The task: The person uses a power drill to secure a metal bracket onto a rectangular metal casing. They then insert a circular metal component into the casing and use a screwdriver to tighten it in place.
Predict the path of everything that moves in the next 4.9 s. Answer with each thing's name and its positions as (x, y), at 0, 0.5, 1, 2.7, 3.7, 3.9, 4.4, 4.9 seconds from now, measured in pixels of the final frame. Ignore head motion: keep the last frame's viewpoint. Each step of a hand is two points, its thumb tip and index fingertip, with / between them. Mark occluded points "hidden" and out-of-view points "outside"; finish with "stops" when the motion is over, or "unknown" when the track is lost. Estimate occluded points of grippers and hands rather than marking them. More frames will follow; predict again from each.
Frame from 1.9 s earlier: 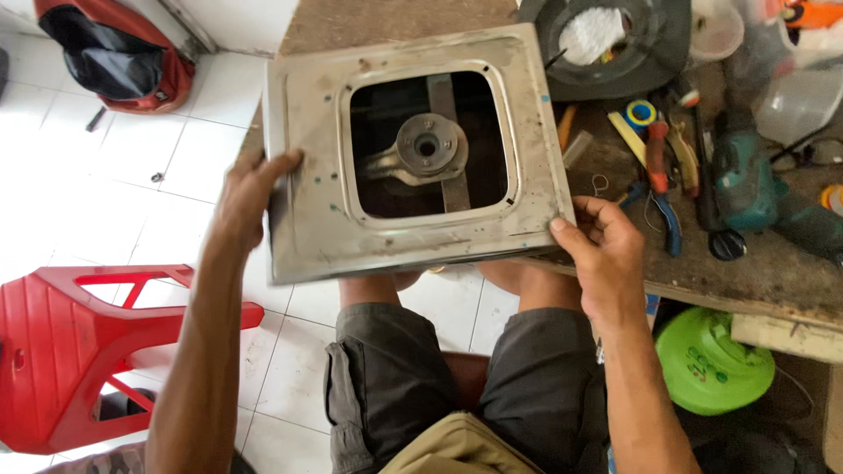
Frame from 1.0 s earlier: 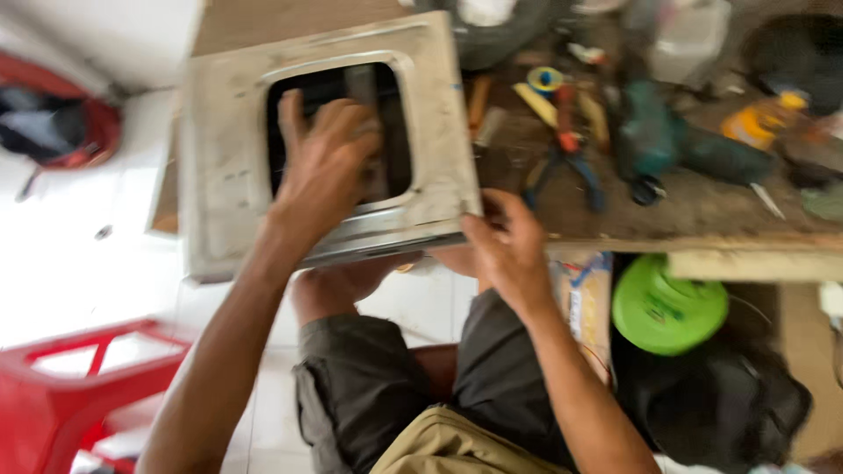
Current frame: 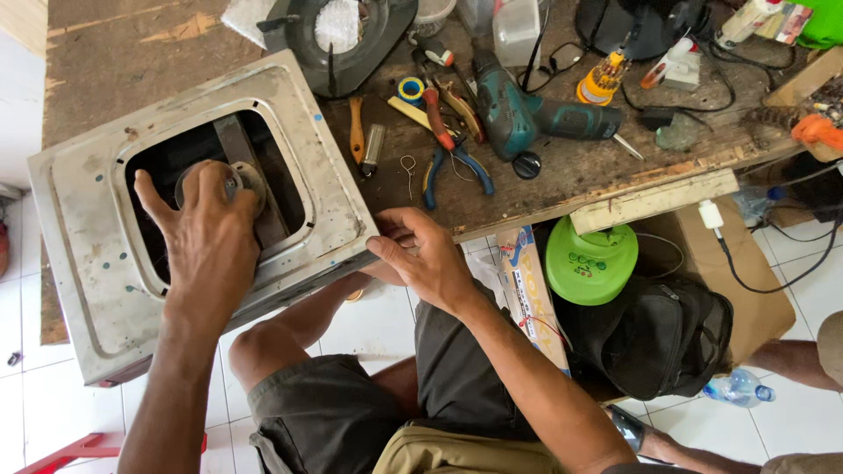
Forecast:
small metal screw-like part: hidden hidden hidden hidden (367, 336) (369, 338) (363, 356) (317, 316)
left hand: (238, 223)/(247, 220) (244, 219)/(249, 216) (245, 238)/(248, 230) (251, 224)/(259, 224) (374, 337)/(374, 341) (364, 337)/(370, 341) (360, 364)/(362, 365) (318, 325)/(318, 328)
right hand: (373, 249)/(375, 226) (409, 249)/(409, 222) (699, 50)/(689, 37) (721, 54)/(719, 43) (373, 340)/(368, 334) (375, 343)/(370, 338) (375, 361)/(375, 362) (330, 320)/(326, 318)

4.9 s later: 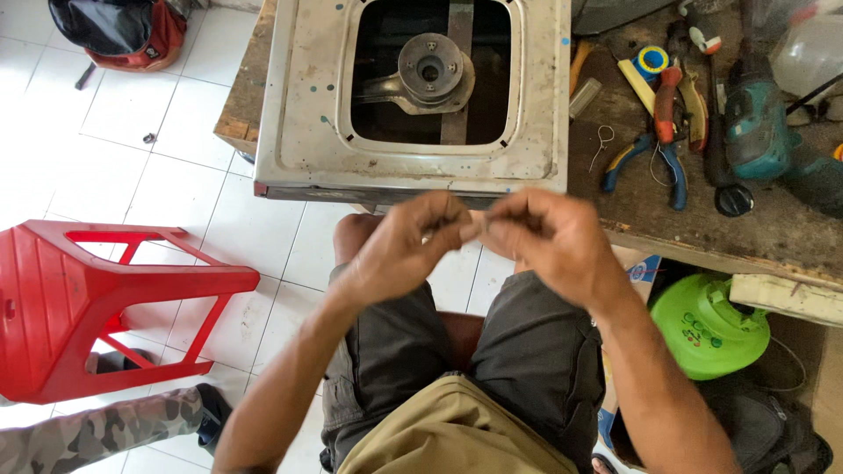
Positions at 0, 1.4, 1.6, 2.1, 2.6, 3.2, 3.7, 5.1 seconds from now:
small metal screw-like part: (479, 226) (459, 107) (457, 107) (450, 109) hidden hidden hidden hidden
yellow utility knife: (637, 86) (637, 86) (637, 86) (637, 86) (637, 86) (637, 86) (637, 86) (638, 67)
left hand: (477, 235)/(472, 238) (433, 121)/(450, 61) (446, 120)/(448, 58) (437, 119)/(447, 58) (443, 128)/(433, 123) (436, 128)/(435, 130) (448, 118)/(436, 132) (426, 72)/(420, 89)
right hand: (491, 236)/(484, 233) (474, 116)/(484, 115) (464, 118)/(479, 117) (448, 120)/(464, 109) (450, 114)/(461, 126) (474, 112)/(474, 123) (637, 110)/(647, 87) (664, 93)/(649, 65)

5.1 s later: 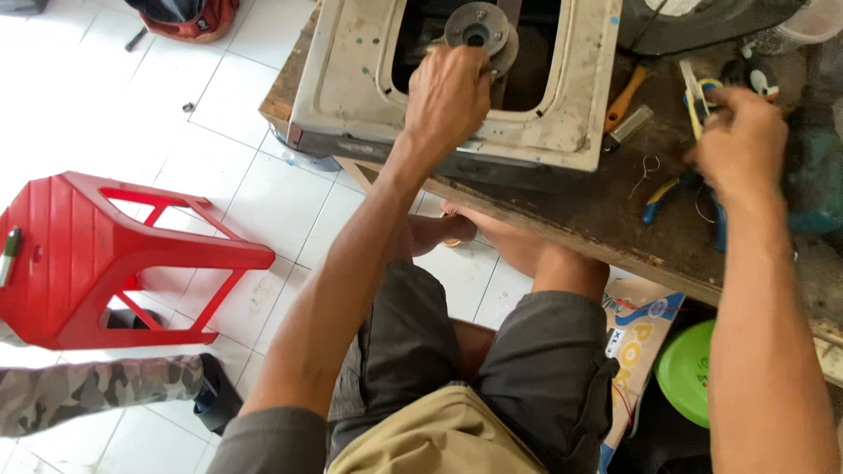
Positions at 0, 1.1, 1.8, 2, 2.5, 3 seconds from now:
yellow utility knife: (694, 100) (548, 58) (538, 68) (538, 68) (562, 67) (590, 65)
left hand: (478, 78)/(469, 95) (486, 82)/(471, 95) (489, 83)/(472, 96) (490, 83)/(472, 93) (488, 82)/(475, 94) (505, 99)/(512, 95)
right hand: (718, 131)/(706, 100) (559, 81)/(561, 57) (548, 90)/(543, 72) (541, 90)/(543, 68) (527, 84)/(536, 100) (586, 89)/(596, 63)

